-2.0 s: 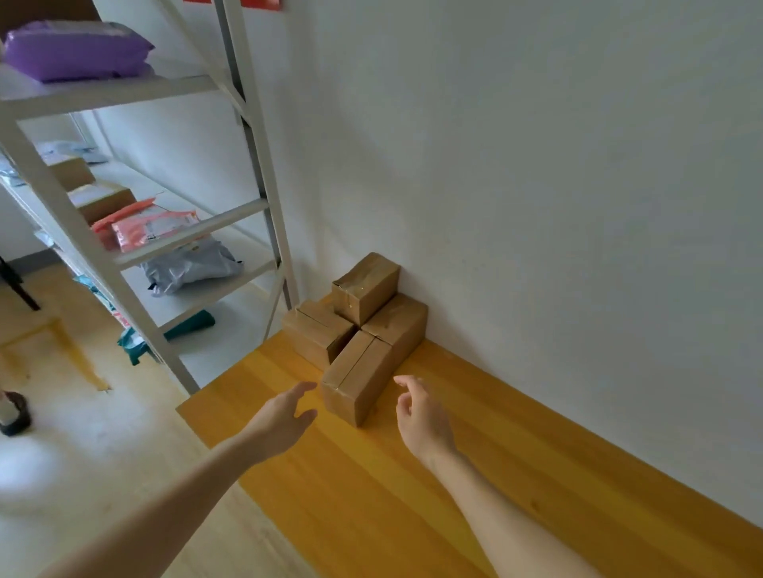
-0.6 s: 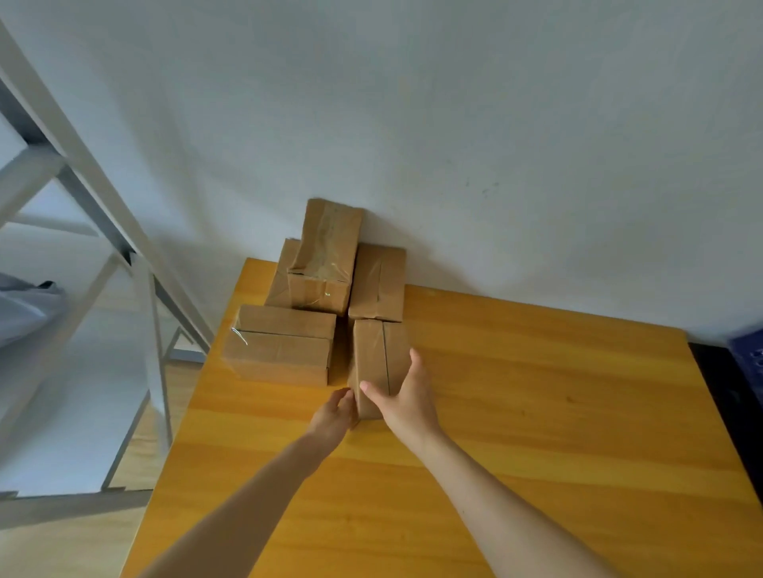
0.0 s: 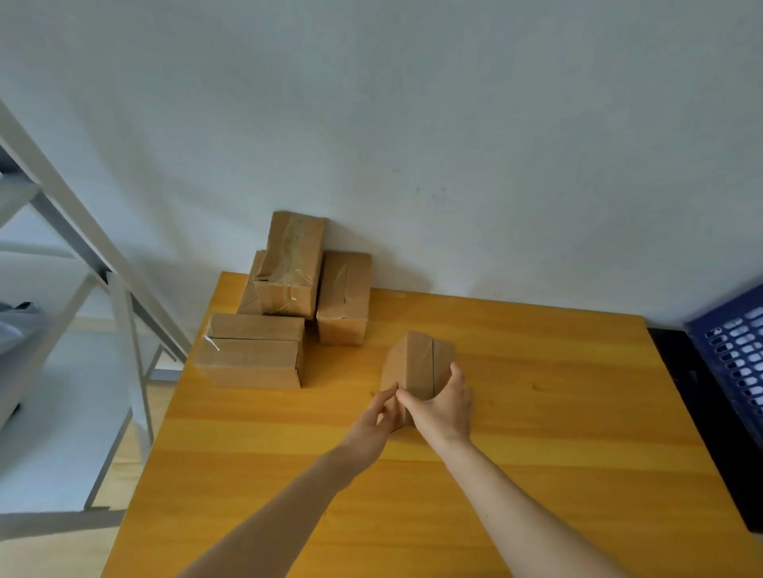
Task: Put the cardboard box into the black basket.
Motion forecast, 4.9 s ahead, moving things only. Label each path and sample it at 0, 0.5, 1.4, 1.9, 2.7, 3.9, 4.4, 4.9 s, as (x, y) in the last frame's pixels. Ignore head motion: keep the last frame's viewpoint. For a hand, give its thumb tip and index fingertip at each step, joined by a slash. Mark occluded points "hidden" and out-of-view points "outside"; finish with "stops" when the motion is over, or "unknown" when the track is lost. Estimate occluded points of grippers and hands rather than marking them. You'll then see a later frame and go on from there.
small cardboard box with blue-topped label: (418, 372) (465, 317) (505, 223) (526, 239) outside outside outside outside
left hand: (395, 403)/(401, 385) (418, 315)/(422, 317) (482, 253)/(468, 210) (497, 252)/(488, 221) outside outside outside outside
right hand: (397, 385)/(453, 360) (502, 318)/(488, 316) (547, 231)/(521, 211) (557, 254)/(559, 223) outside outside outside outside

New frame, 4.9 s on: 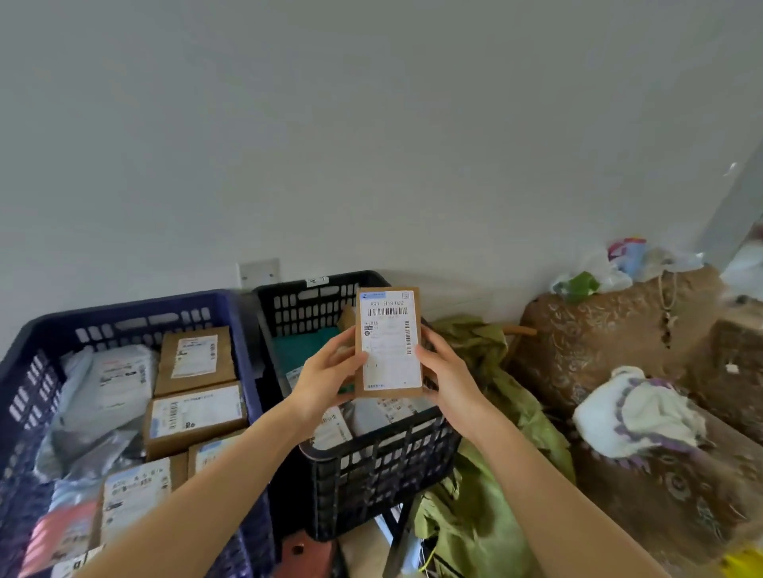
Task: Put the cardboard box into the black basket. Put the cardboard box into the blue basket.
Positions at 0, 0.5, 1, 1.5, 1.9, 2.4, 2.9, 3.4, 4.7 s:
small cardboard box with blue-topped label: (389, 341) (369, 329) (355, 354) (358, 361) (360, 363) (360, 359) (352, 357) (352, 357) hidden
left hand: (366, 354)/(360, 326) (354, 335)/(345, 315) (343, 357)/(329, 338) (347, 367)/(329, 349) (348, 369)/(333, 350) (351, 367)/(331, 354) (289, 359)/(272, 341) (174, 381)/(161, 353) unknown
right hand: (412, 342)/(411, 325) (390, 329)/(387, 317) (374, 352)/(371, 342) (373, 356)/(369, 339) (372, 363)/(367, 343) (375, 353)/(369, 332) (312, 353)/(302, 332) (209, 362)/(197, 337) outside

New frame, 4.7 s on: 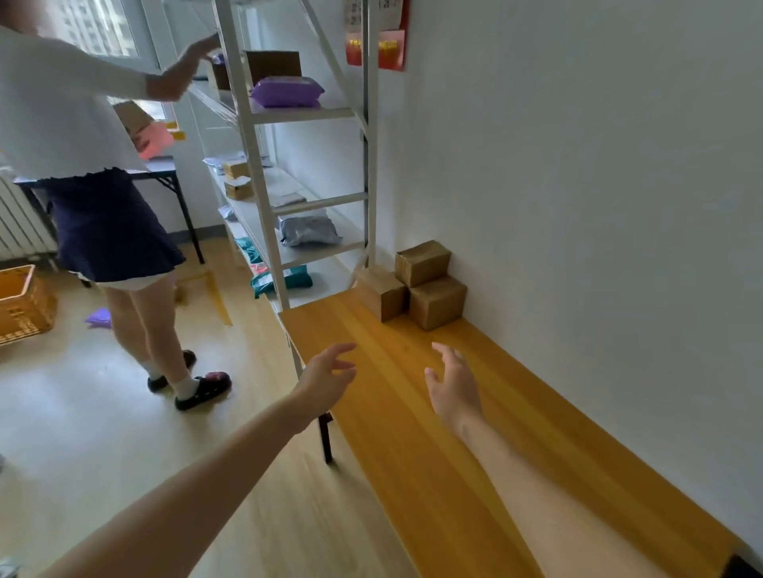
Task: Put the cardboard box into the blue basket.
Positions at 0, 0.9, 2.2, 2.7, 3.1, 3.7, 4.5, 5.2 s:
small cardboard box with blue-topped label and loose tape: (380, 292) (380, 292) (377, 289) (366, 282) (373, 263) (387, 235) (385, 211) (382, 207)
left hand: (353, 366)/(356, 343) (321, 293)/(329, 287) (355, 282)/(361, 277) (349, 269)/(357, 263) (354, 244)/(356, 243) (376, 214)/(383, 205) (373, 203)/(382, 192) (365, 195)/(377, 191)
right hand: (428, 363)/(432, 340) (363, 314)/(376, 307) (374, 298)/(389, 302) (368, 284)/(378, 293) (384, 268)/(388, 279) (388, 238)/(401, 241) (372, 206)/(388, 213) (374, 210)/(389, 195)

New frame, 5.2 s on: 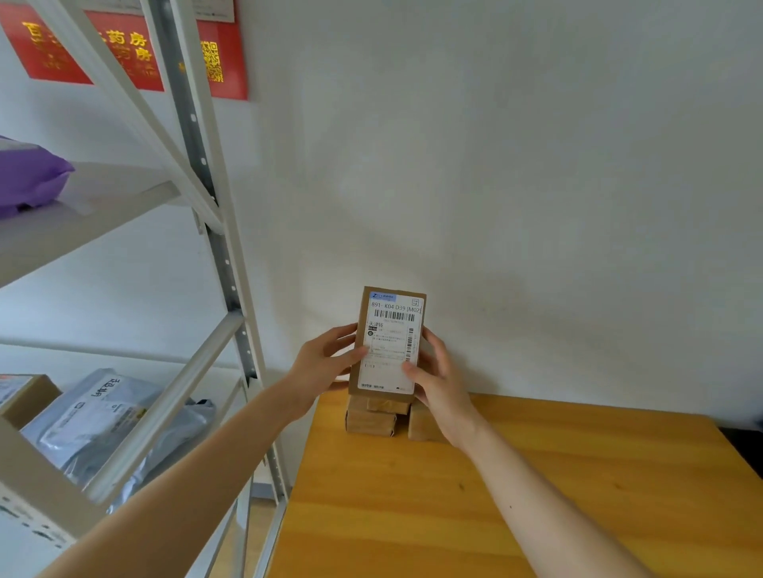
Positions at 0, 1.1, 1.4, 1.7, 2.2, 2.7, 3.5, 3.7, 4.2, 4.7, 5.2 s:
small cardboard box with blue-topped label and loose tape: (389, 343) outside outside outside outside outside outside outside outside outside outside
left hand: (367, 345)/(362, 323) outside outside outside outside outside outside outside outside outside outside
right hand: (401, 361)/(414, 325) outside outside outside outside outside outside outside outside outside outside

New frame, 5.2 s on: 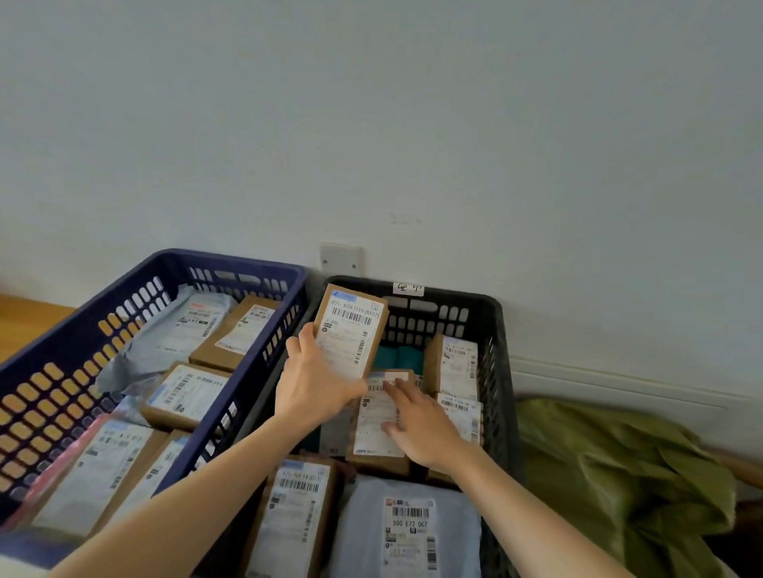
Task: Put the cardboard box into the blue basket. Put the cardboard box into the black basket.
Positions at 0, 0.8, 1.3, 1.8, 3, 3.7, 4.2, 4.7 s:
small cardboard box with blue-topped label: (381, 420) (400, 423) (397, 421) (384, 422) (384, 422) (384, 422) hidden hidden
small cardboard box with blue-topped label and loose tape: (348, 336) (349, 384) (345, 402) (344, 411) (324, 408) (324, 408) hidden hidden
left hand: (370, 384)/(318, 323) (368, 424)/(324, 375) (363, 437)/(321, 392) (352, 449)/(318, 399) (278, 348)/(274, 310) outside outside outside
right hand: (383, 420)/(385, 374) (396, 444)/(403, 386) (385, 456)/(404, 385) (379, 461)/(398, 391) (328, 349)/(337, 318) outside outside outside

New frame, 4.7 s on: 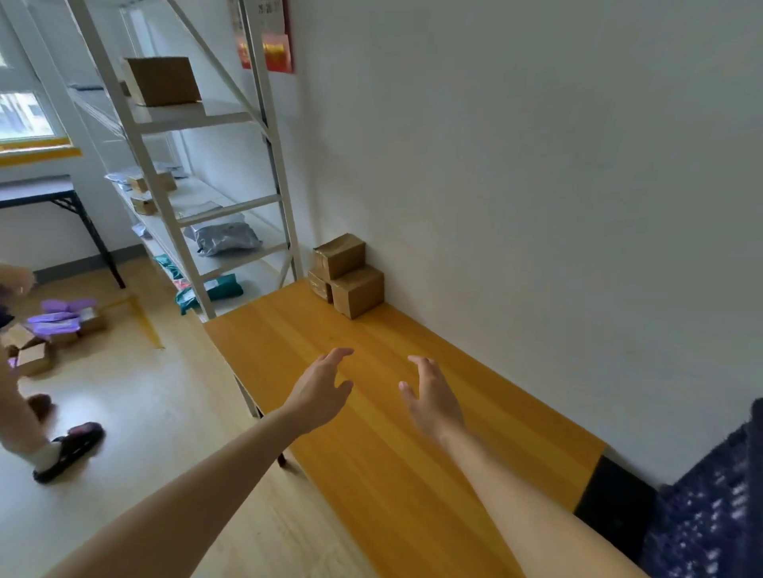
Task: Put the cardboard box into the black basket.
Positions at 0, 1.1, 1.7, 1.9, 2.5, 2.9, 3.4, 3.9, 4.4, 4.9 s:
dented taped cardboard box with red-logo label: (339, 256) (339, 256) (339, 256) (339, 256) (340, 256) (335, 243) (339, 230) (334, 226) (332, 230) (321, 272)
left hand: (349, 377)/(351, 345) (297, 253)/(303, 242) (305, 241)/(311, 241) (310, 244)/(316, 250) (323, 251)/(323, 260) (317, 233)/(321, 246) (317, 226)/(330, 219) (307, 216)/(319, 211) (306, 217)/(320, 214) (312, 256)/(323, 252)
right hand: (403, 376)/(409, 352) (331, 271)/(344, 264) (330, 258)/(344, 254) (331, 257)/(344, 256) (338, 260)/(350, 259) (335, 258)/(344, 245) (333, 237)/(340, 228) (326, 237)/(342, 223) (321, 242)/(337, 227) (304, 290)/(310, 266)

